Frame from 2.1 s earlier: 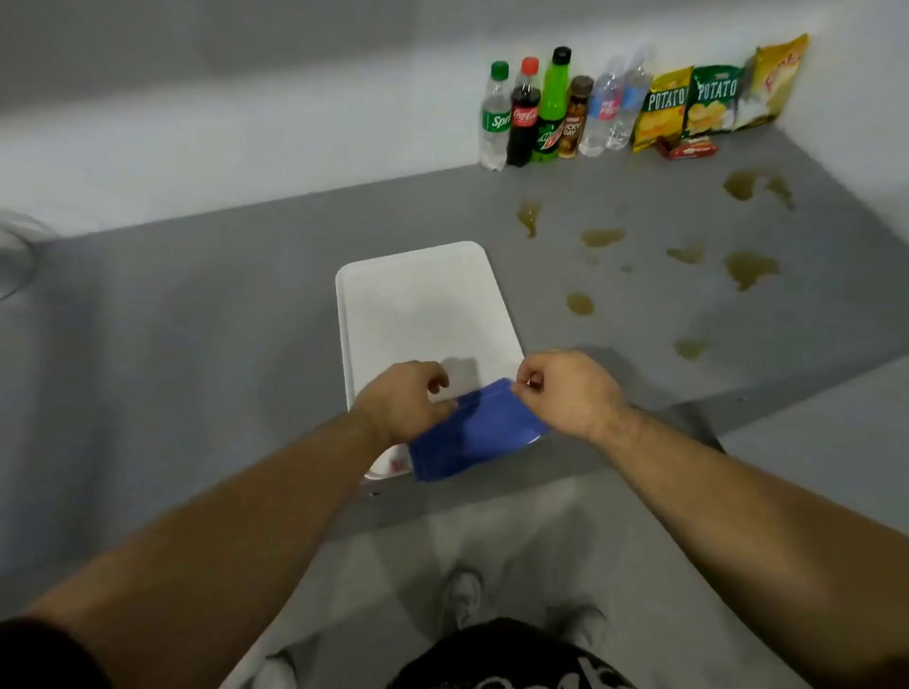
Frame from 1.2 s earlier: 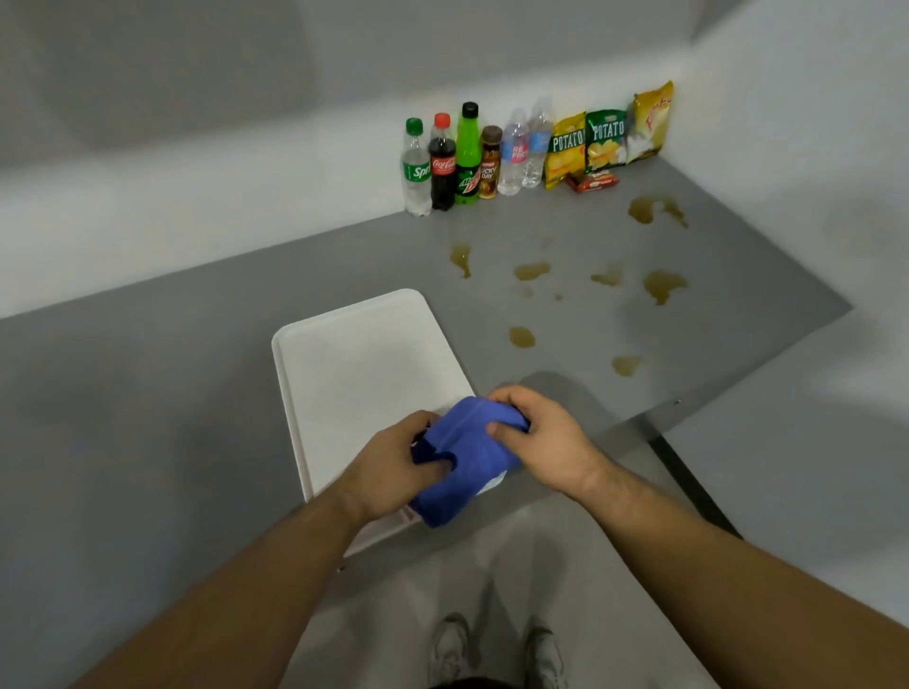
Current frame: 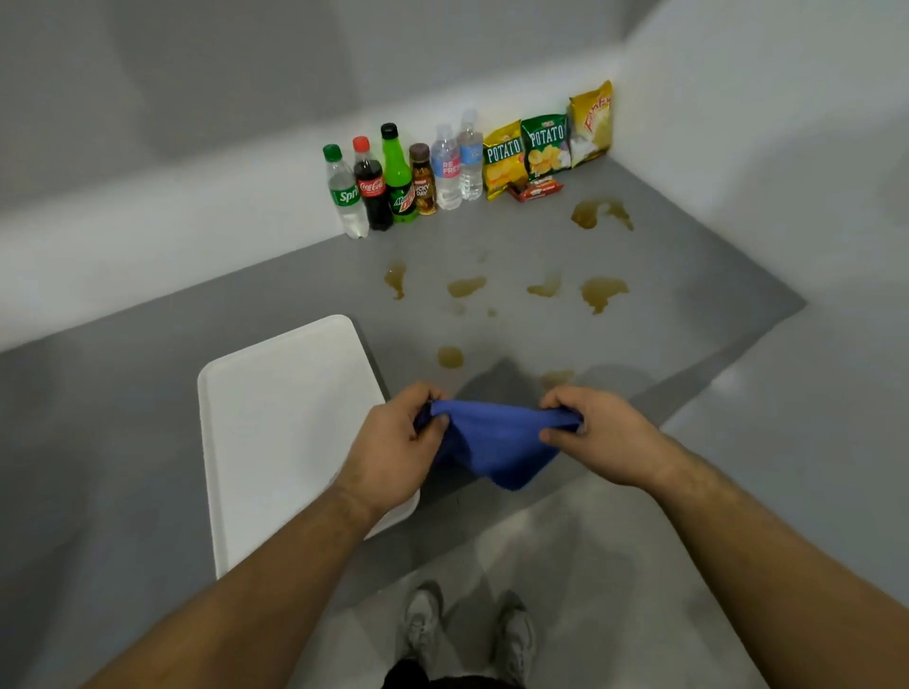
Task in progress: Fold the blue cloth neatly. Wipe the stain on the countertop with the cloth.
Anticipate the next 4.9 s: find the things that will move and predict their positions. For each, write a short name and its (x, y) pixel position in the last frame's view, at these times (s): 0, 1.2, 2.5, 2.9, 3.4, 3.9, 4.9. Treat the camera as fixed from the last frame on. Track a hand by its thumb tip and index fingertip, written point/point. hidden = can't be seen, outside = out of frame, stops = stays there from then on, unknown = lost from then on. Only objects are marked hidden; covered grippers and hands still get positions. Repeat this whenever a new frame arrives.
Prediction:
blue cloth: (501, 438) (475, 434) (452, 367) (454, 396) (439, 335) (459, 333) (436, 330)
left hand: (439, 413)/(448, 409) (368, 384)/(356, 358) (368, 383)/(355, 358) (370, 353)/(349, 325) (360, 347)/(354, 325) (364, 353)/(353, 331) (349, 300)/(341, 290)
right hand: (543, 437)/(542, 428) (433, 457)/(439, 411) (411, 369)/(423, 334) (410, 397)/(424, 356) (401, 330)/(413, 301) (418, 329)/(438, 297) (401, 331)/(413, 300)

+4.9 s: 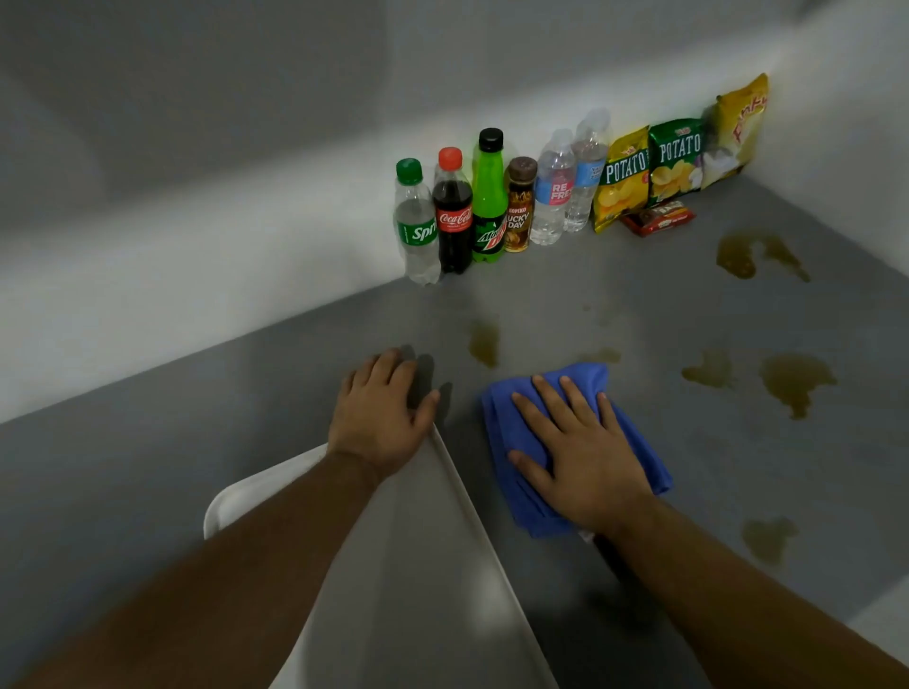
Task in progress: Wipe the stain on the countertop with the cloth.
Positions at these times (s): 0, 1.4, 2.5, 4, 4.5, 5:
blue cloth: (567, 446) (529, 391) (475, 330) (576, 393) (582, 372) (570, 334)
left hand: (431, 393)/(412, 369) (412, 377)/(401, 350) (387, 346)/(386, 312) (484, 342)/(483, 308) (486, 339)/(485, 305) (485, 341)/(474, 297)
right hand: (516, 447)/(522, 391) (482, 386)/(493, 343) (436, 322)/(439, 288) (534, 385)/(540, 342) (541, 364)/(548, 322) (529, 323)/(538, 289)

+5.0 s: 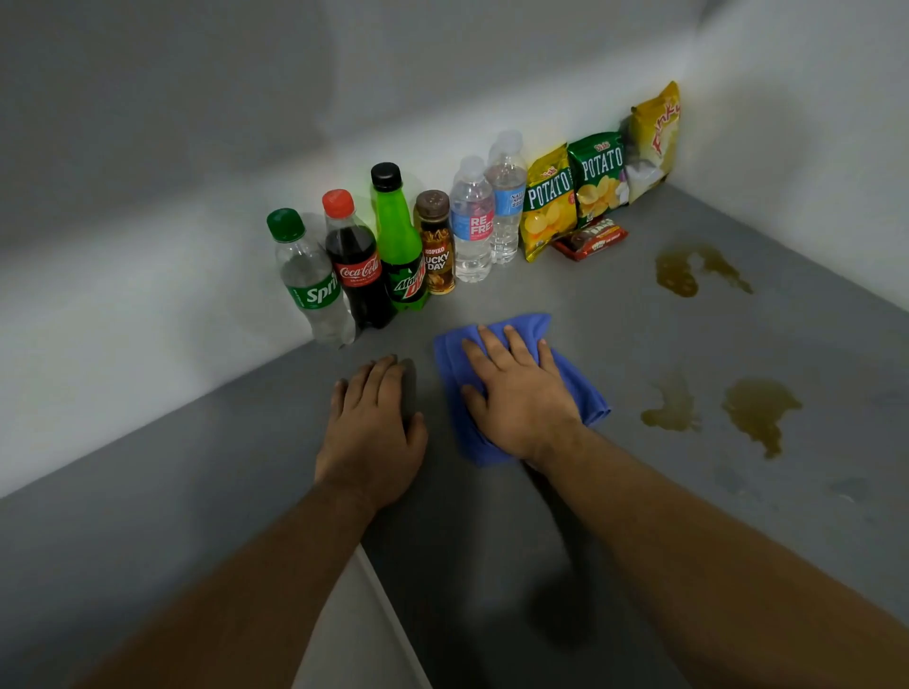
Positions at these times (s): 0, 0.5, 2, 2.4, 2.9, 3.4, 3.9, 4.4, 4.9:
blue cloth: (514, 388) (512, 350) (597, 559) (624, 522) (712, 601) (801, 671) (792, 660) (766, 611) (756, 543)
left hand: (415, 412)/(397, 360) (417, 411)/(394, 363) (434, 426)/(416, 388) (505, 491)/(488, 443) (515, 493)/(495, 446) (599, 524)/(568, 467) (606, 530)/(567, 470) stops
right hand: (465, 383)/(471, 338) (461, 344)/(469, 304) (540, 555)/(541, 480) (568, 507)/(582, 445) (637, 578)/(651, 499) (732, 646)/(727, 554) (728, 643)/(713, 554) (707, 609)/(693, 521) (688, 525)/(697, 455)

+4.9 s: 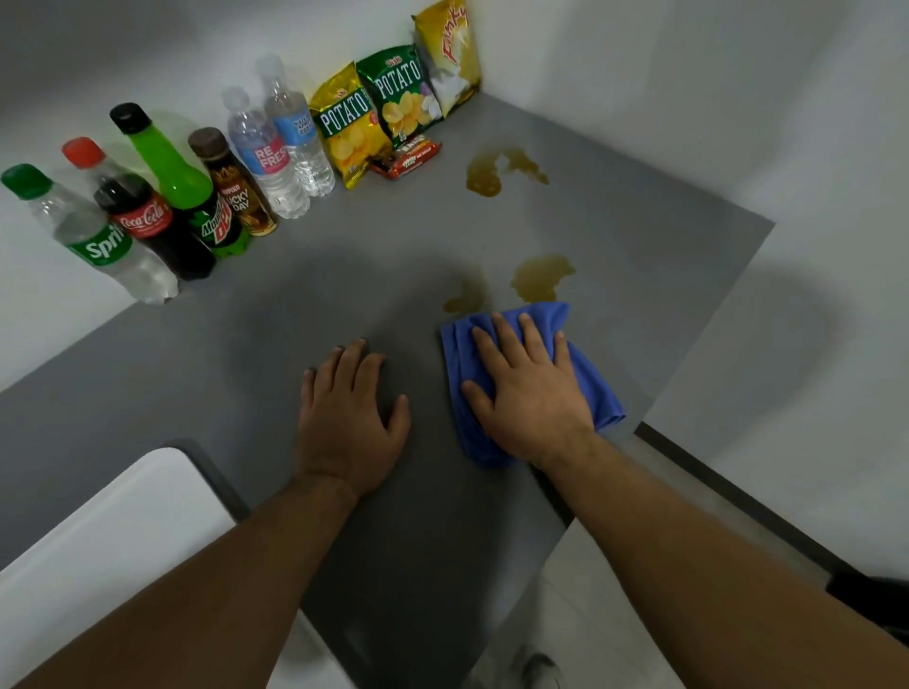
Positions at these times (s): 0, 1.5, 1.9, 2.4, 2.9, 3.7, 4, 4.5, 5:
blue cloth: (524, 382) (530, 392) (501, 340) (515, 320) (512, 324) (462, 287) (465, 312) (429, 301) (413, 263)
left hand: (401, 395)/(376, 359) (404, 334)/(379, 302) (403, 332)/(378, 302) (364, 323)/(344, 291) (361, 319)/(344, 289) (337, 308)/(319, 280) (337, 306)/(320, 282) (315, 284)/(296, 264) (299, 283)/(278, 261)
right hand: (467, 380)/(482, 326) (483, 406)/(473, 351) (448, 340)/(456, 294) (463, 314)/(472, 271) (464, 326)/(466, 282) (408, 281)/(416, 242) (421, 322)/(419, 278) (379, 309)/(379, 270) (362, 261)/(370, 225)

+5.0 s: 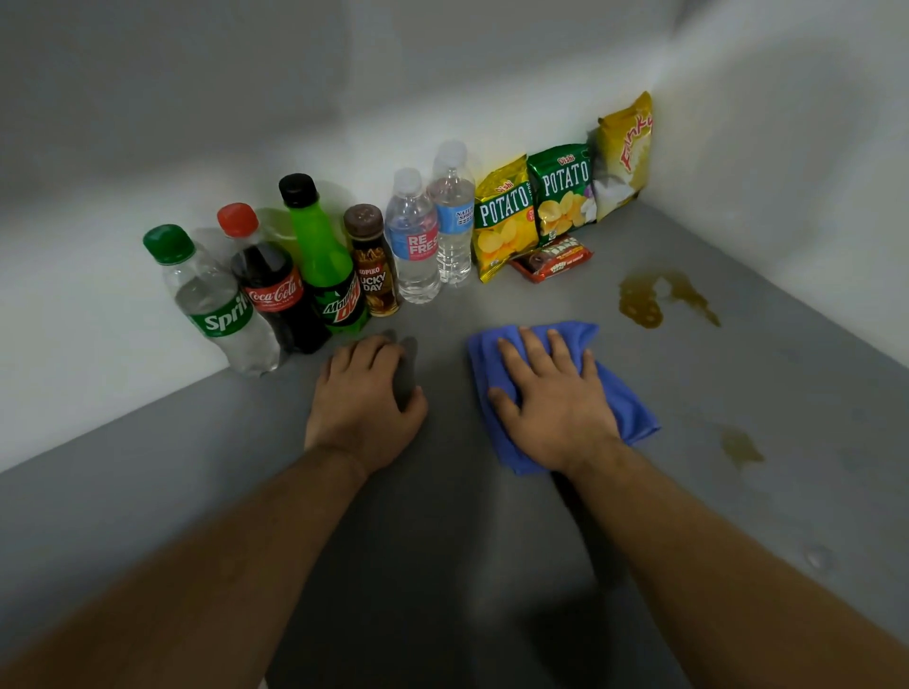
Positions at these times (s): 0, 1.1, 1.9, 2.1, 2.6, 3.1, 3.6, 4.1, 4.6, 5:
blue cloth: (552, 396) (545, 358) (511, 390) (538, 465) (626, 512) (788, 623) outside (851, 652) (833, 614) (882, 560)
left hand: (416, 392)/(396, 356) (416, 388)/(395, 355) (407, 395)/(395, 358) (414, 393)/(399, 362) (501, 504)/(494, 462) (527, 536)/(502, 483) (658, 574)/(622, 506) (686, 547)/(667, 490) stops
right hand: (495, 382)/(507, 335) (490, 346)/(504, 307) (460, 386)/(468, 340) (481, 464)/(488, 406) (565, 498)/(578, 439) (719, 592)/(720, 518) (758, 678)/(747, 582) (797, 639)/(780, 550) (769, 596)/(758, 516) (818, 521)/(817, 459)

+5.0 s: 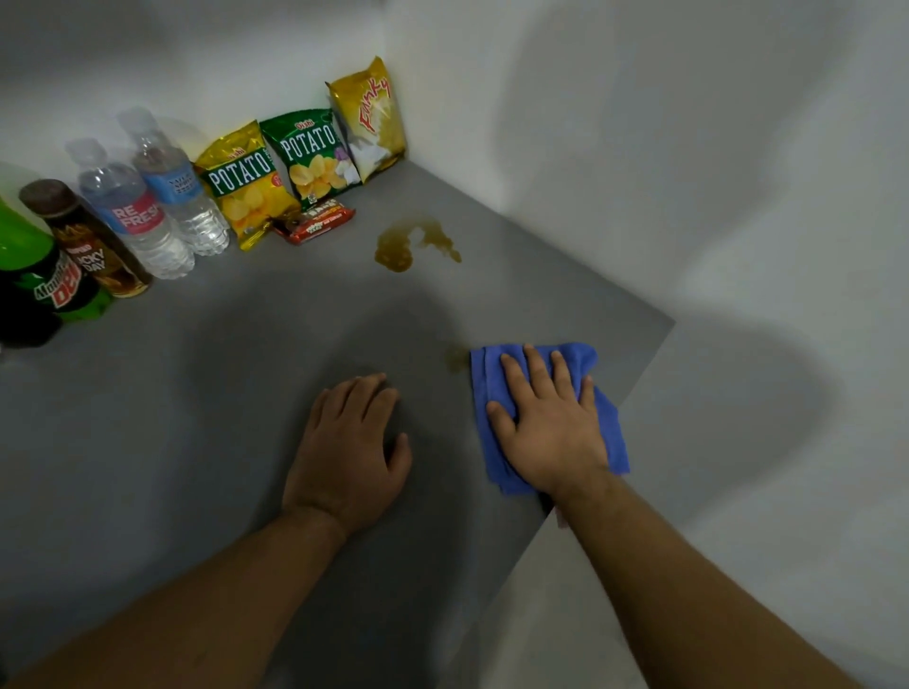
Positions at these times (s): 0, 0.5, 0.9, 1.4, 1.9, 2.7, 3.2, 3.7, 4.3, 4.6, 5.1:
blue cloth: (545, 416) (569, 397) (568, 402) (583, 377) (576, 365) (538, 373) (497, 399) (439, 385) (402, 362) (371, 326) (345, 311)
left hand: (400, 439)/(389, 402) (403, 437)/(390, 404) (419, 403)/(396, 373) (428, 396)/(408, 363) (427, 396)/(406, 363) (420, 395)/(408, 361) (333, 378)/(322, 348) (307, 378)/(296, 353) (302, 374)/(294, 348) (252, 350)/(242, 321) (243, 346)/(238, 328)
right hand: (497, 397)/(510, 352) (528, 378)/(539, 334) (533, 395)/(535, 348) (548, 370)/(547, 327) (534, 353)/(539, 312) (493, 362)/(496, 323) (452, 397)/(450, 348) (393, 384)/(394, 339) (360, 367)/(354, 322) (320, 317)/(332, 280) (297, 303)/(307, 268)

